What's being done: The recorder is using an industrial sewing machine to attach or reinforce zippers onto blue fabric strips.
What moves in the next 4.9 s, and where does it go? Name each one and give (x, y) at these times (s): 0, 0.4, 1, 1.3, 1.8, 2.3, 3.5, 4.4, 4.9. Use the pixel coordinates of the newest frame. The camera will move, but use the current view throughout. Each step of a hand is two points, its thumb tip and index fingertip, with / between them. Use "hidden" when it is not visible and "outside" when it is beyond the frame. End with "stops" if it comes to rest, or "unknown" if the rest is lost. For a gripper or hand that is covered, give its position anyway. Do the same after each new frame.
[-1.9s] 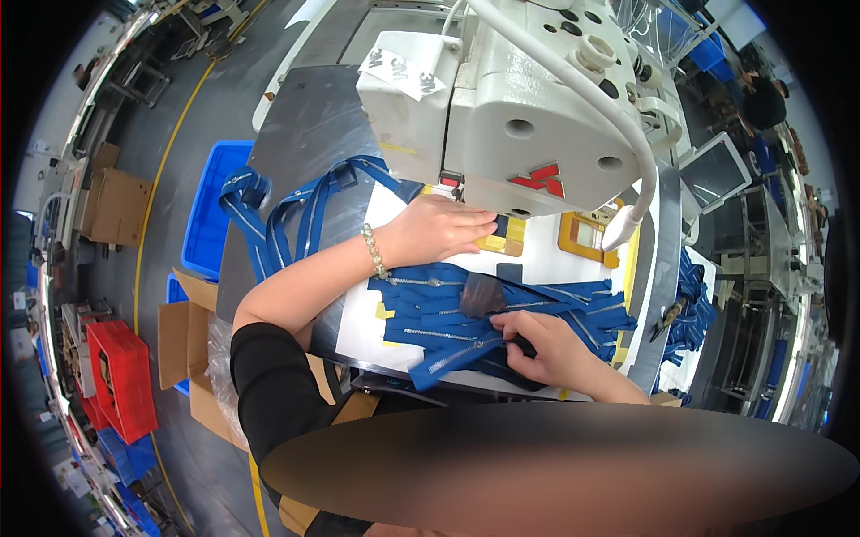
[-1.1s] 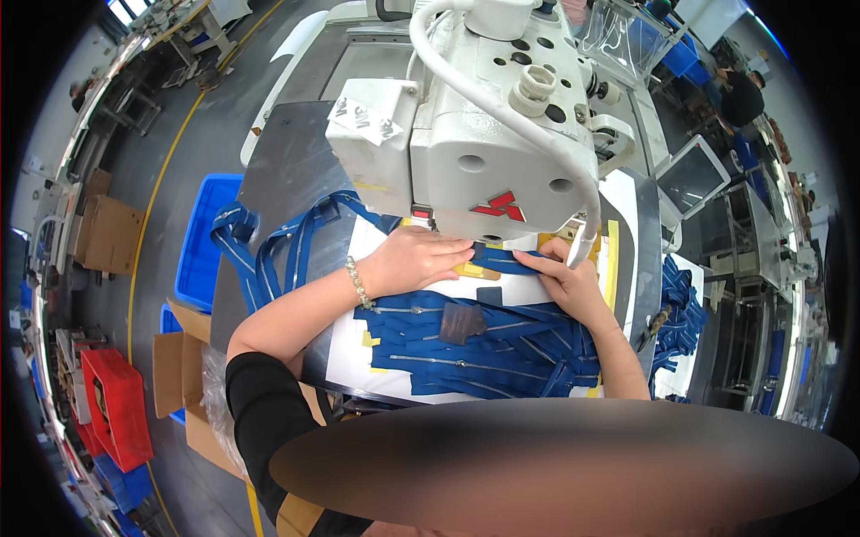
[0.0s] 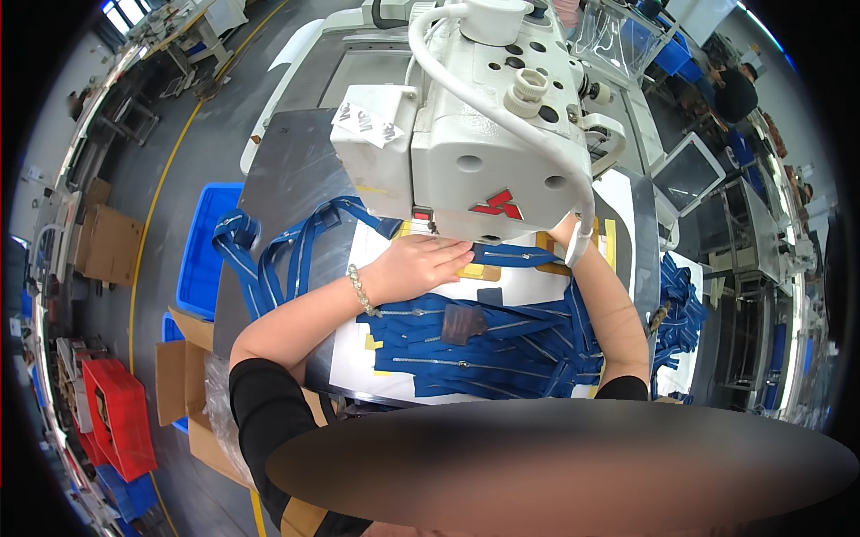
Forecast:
blue zipper: (508, 255) (492, 255) (482, 257) stops
small yellow guide piece: hidden (509, 248) (494, 260) stops
right hand: (516, 203)/(518, 183) (515, 252)/(515, 230) (529, 278)/(513, 265) stops

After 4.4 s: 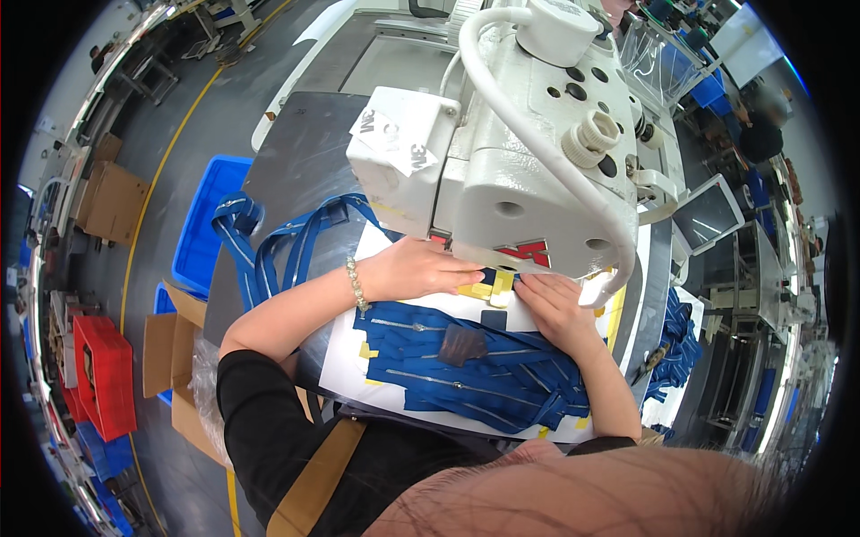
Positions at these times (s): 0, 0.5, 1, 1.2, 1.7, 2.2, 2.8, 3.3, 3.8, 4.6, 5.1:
right hand: (535, 303)/(522, 285) (534, 301)/(523, 284) (534, 301)/(521, 285) (535, 302)/(522, 285) (534, 303)/(523, 286) (534, 303)/(523, 287) (527, 308)/(513, 290) (520, 305)/(497, 285) (509, 310)/(495, 285) stops

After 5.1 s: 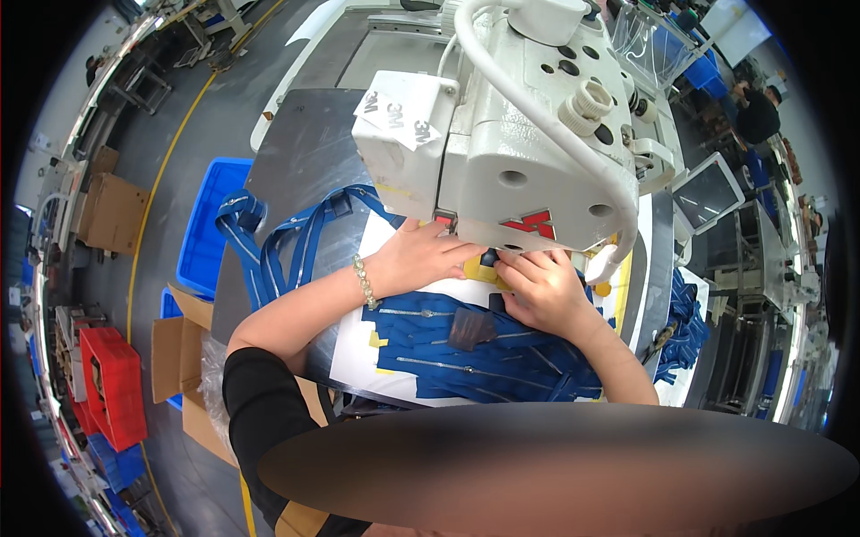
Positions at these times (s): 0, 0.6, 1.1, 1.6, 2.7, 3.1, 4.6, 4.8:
blue zipper: (490, 256) (491, 258) (491, 255) (526, 253) (530, 253) (527, 251) hidden (547, 250)
small yellow guide piece: (500, 274) (501, 275) (501, 274) (503, 267) (501, 267) (497, 265) (506, 256) (506, 263)
left hand: (459, 276)/(482, 253) (460, 277)/(482, 251) (457, 275)/(482, 252) (456, 273)/(481, 251) (457, 269)/(481, 249) (454, 268)/(479, 247) (463, 249)/(448, 227) (465, 266)/(444, 226)
right hand: (513, 294)/(502, 268) (511, 293)/(504, 272) (512, 293)/(502, 268) (515, 292)/(513, 275) (512, 289)/(512, 273) (509, 287)/(508, 271) (514, 270)/(519, 257) (513, 279)/(521, 272)

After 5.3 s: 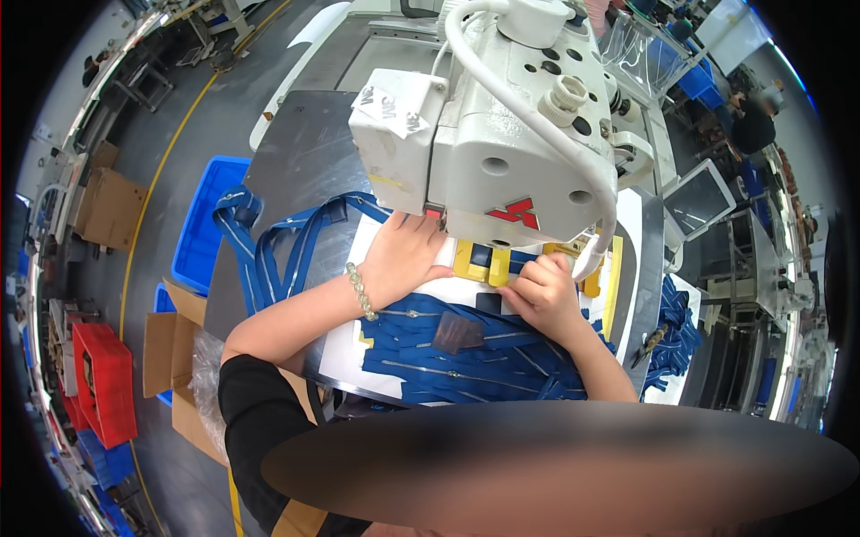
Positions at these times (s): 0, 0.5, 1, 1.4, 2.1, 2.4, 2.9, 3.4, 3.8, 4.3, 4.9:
blue zipper: (521, 260) (519, 264) (523, 264) (512, 263) (500, 260) (490, 259) (500, 261) (488, 258) (488, 258) (495, 267) (517, 265)
dark fabric end tab: (480, 256) (480, 256) (480, 256) (480, 256) (480, 256) (480, 258) (481, 258) (479, 260) (481, 261) (490, 267) (512, 263)
left hand: (447, 275)/(442, 224) (447, 276)/(443, 239) (448, 277)/(447, 240) (447, 277)/(459, 243) (449, 277)/(462, 243) (448, 277)/(460, 243) (448, 277)/(463, 246) (448, 277)/(466, 244) (448, 277)/(466, 246) (453, 287)/(474, 261) (463, 294)/(483, 265)
right hand: (505, 291)/(515, 291) (519, 260)/(521, 234) (533, 268)/(540, 244) (531, 285)/(520, 256) (523, 268)/(511, 251) (514, 270)/(503, 257) (527, 263)/(509, 251) (504, 268)/(483, 243) (507, 270)/(484, 251) (512, 280)/(503, 265) (525, 285)/(523, 266)

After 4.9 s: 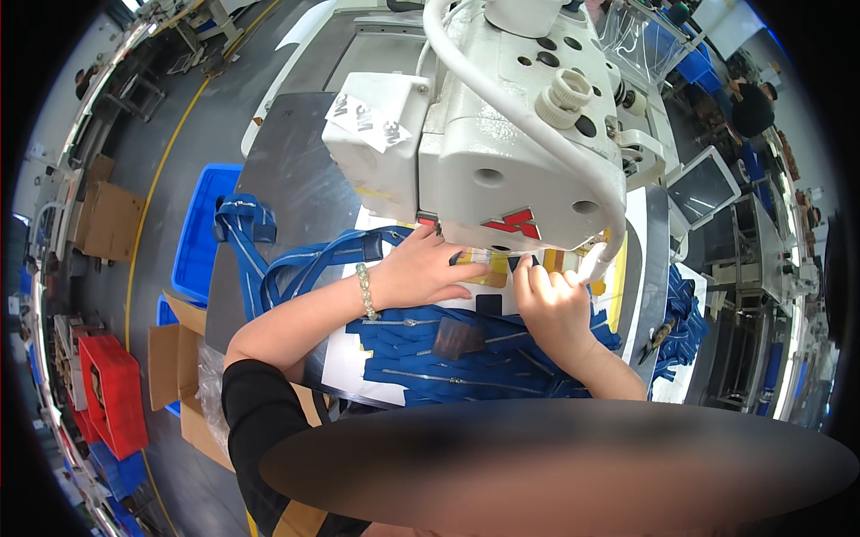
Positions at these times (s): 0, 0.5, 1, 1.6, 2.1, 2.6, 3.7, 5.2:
blue zipper: (521, 264) (506, 320) (461, 314) (455, 308) (331, 305) (328, 300) (297, 210) (297, 210)
dark fabric end tab: (516, 263) (506, 308) (477, 273) (470, 255) (420, 263) (392, 268) (374, 228) (374, 228)
dark fabric end tab: hidden hidden hidden hidden hidden hidden (472, 326) (456, 303)
left hand: (466, 295)/(486, 265) (461, 303)/(486, 267) (464, 320)/(481, 294) (455, 297)/(429, 278) (376, 264)/(370, 284) (324, 328)/(334, 304) (455, 344)/(459, 323) (446, 334)/(454, 313)
right hand: (530, 284)/(527, 265) (525, 331)/(510, 307) (461, 417)/(429, 364) (466, 409)/(428, 370) (388, 427)/(328, 307) (414, 427)/(352, 395) (486, 340)/(481, 331) (468, 304)/(474, 310)

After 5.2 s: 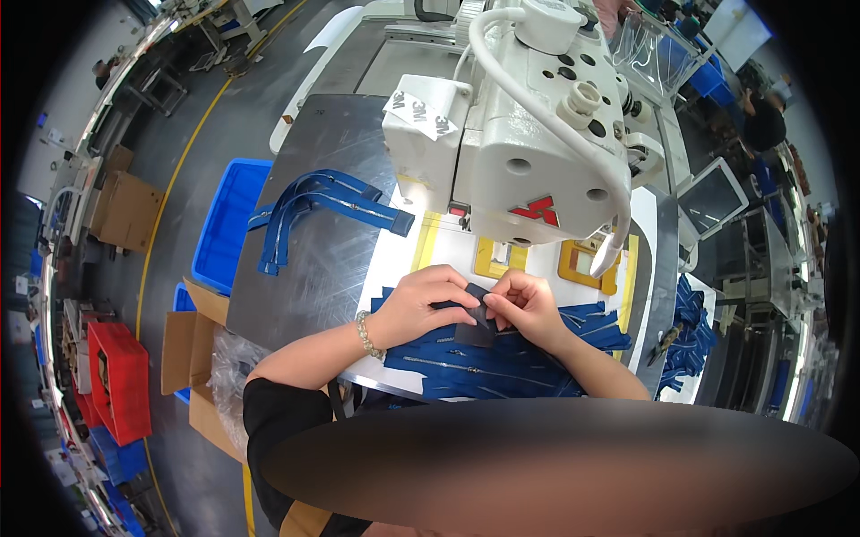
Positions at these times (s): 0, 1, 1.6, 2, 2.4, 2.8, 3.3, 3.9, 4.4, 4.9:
left hand: (467, 326)/(475, 305) (476, 289)/(463, 288) (478, 288)/(462, 289) (478, 290)/(463, 285) (475, 281)/(462, 289) (473, 280)/(456, 291) (473, 285)/(452, 294) (472, 302)/(446, 307) (474, 308)/(448, 308) (477, 308)/(454, 311)

